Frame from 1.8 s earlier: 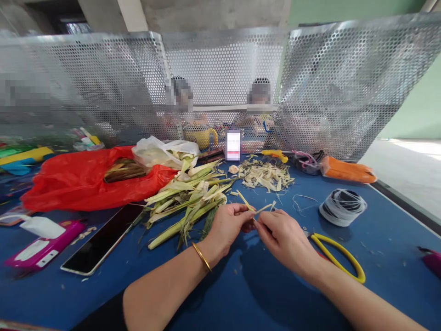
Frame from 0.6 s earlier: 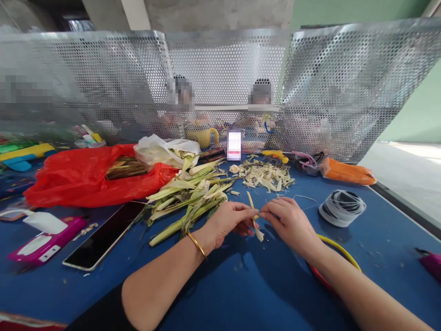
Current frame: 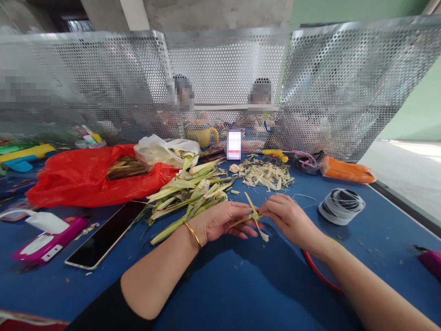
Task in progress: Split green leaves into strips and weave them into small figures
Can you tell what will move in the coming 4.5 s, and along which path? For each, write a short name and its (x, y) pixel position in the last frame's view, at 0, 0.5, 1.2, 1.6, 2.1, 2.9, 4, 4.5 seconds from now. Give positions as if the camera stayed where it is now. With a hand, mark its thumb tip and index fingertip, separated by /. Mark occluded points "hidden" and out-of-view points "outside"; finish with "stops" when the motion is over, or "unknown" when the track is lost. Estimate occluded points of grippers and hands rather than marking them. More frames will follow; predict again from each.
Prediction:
woven leaf figure: (255, 216) (252, 220) (250, 207) (250, 209) (249, 208) (255, 218) (261, 230) (258, 220)
left hand: (259, 214)/(261, 217) (262, 223)/(258, 227) (257, 211)/(254, 209) (251, 203)/(253, 207) (252, 208)/(253, 209) (263, 213)/(261, 220) (267, 224)/(268, 233) (259, 209)/(264, 222)
right hand: (262, 211)/(259, 218) (261, 212)/(264, 221) (253, 217)/(263, 231) (257, 209)/(262, 228) (255, 217)/(264, 232) (262, 206)/(266, 214) (259, 210)/(258, 216) (274, 192)/(269, 202)

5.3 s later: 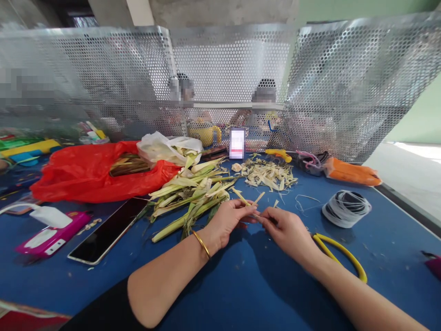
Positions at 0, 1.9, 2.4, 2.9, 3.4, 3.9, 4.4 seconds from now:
woven leaf figure: (252, 207) (264, 209) stops
wide pale green leaf: hidden (184, 166) (168, 138) (242, 197) (245, 198) (266, 203) (257, 240)
left hand: (260, 208)/(256, 208) (175, 176)/(182, 174) (170, 149)/(173, 151) (238, 177)/(243, 180) (264, 207)/(259, 211) (241, 186)/(251, 194) (268, 215)/(265, 221)

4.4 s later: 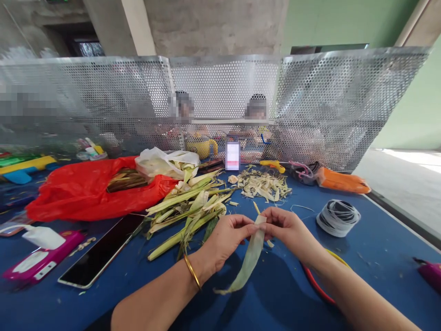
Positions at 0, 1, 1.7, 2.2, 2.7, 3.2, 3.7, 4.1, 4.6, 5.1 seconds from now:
wide pale green leaf: (252, 253) (249, 259) (234, 244) (219, 225) (236, 257) (247, 253) (244, 251) (257, 195) (258, 228) (246, 211)
scissors with red and yellow handles: (308, 266) (308, 266) (308, 266) (308, 266) (308, 266) (308, 266) (308, 266) (308, 266) (308, 266) (303, 247)
left hand: (262, 227)/(260, 233) (258, 221)/(258, 229) (241, 206)/(242, 212) (224, 196)/(225, 200) (252, 215)/(247, 221) (268, 232)/(258, 232) (260, 241)/(253, 247) (225, 192)/(232, 202) (257, 227)/(257, 232) (244, 213)/(245, 216)
right hand: (257, 224)/(260, 225) (256, 221)/(261, 228) (257, 236)/(259, 245) (334, 241)/(315, 249) (246, 234)/(252, 234) (251, 225)/(258, 235) (262, 224)/(263, 230) (274, 204)/(273, 203) (261, 219)/(260, 214) (326, 268)/(316, 257)

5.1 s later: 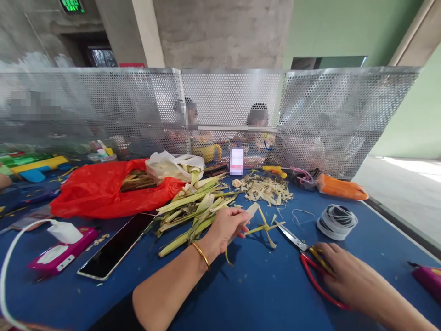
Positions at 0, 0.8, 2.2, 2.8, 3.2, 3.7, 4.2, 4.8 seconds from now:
wide pale green leaf: (251, 212) (252, 194) (241, 178) (268, 219) (253, 231) (286, 191) (250, 208) (257, 204)
scissors with red and yellow handles: (304, 247) (290, 203) (279, 250) (288, 263) stops
left hand: (250, 214)/(250, 217) (256, 189)/(258, 196) (250, 173)/(245, 183) (270, 218)/(264, 224) (266, 225)/(262, 234) (247, 200)/(248, 210) (267, 220)/(265, 229) (268, 219)/(262, 226)
right hand: (326, 268)/(316, 258) (286, 218)/(283, 204) (294, 263)/(280, 249) (290, 232)/(277, 223) (269, 227)/(266, 231) (299, 197)/(300, 201) (269, 234)/(262, 232) (269, 227)/(263, 229)

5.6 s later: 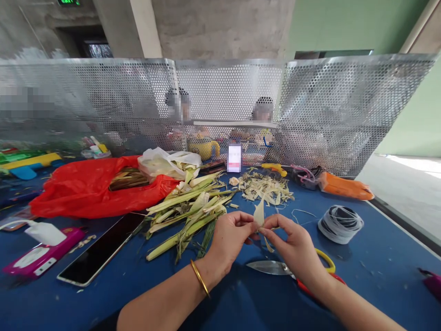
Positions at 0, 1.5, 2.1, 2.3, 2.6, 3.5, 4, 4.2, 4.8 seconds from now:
left hand: (263, 224)/(257, 223) (263, 226)/(254, 227) (265, 227)/(257, 232) (265, 225)/(260, 232) (261, 225)/(262, 230) (260, 221)/(262, 229) (265, 229)/(264, 228) (264, 226)/(263, 228) (265, 225)/(257, 218)
right hand: (262, 227)/(265, 234) (263, 231)/(259, 233) (266, 229)/(261, 233) (266, 227)/(265, 233) (265, 227)/(265, 232) (264, 224)/(266, 231) (264, 223)/(268, 229) (266, 223)/(268, 229) (264, 223)/(273, 219)

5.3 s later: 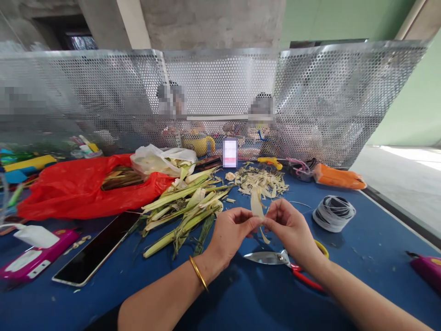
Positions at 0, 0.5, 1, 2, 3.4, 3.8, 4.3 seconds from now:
wide pale green leaf: (256, 204) (248, 201) (250, 201) (252, 204) (257, 207) (254, 200) (257, 208)
left hand: (263, 216)/(260, 222) (258, 213)/(252, 216) (259, 215)/(255, 219) (260, 217)/(257, 222) (261, 213)/(256, 223) (258, 214)/(252, 222) (258, 215)/(254, 219)
right hand: (259, 217)/(271, 216) (262, 219)/(257, 217) (265, 219)/(257, 221) (268, 221)/(258, 223) (260, 218)/(262, 222) (260, 221)/(255, 223) (262, 218)/(262, 223)

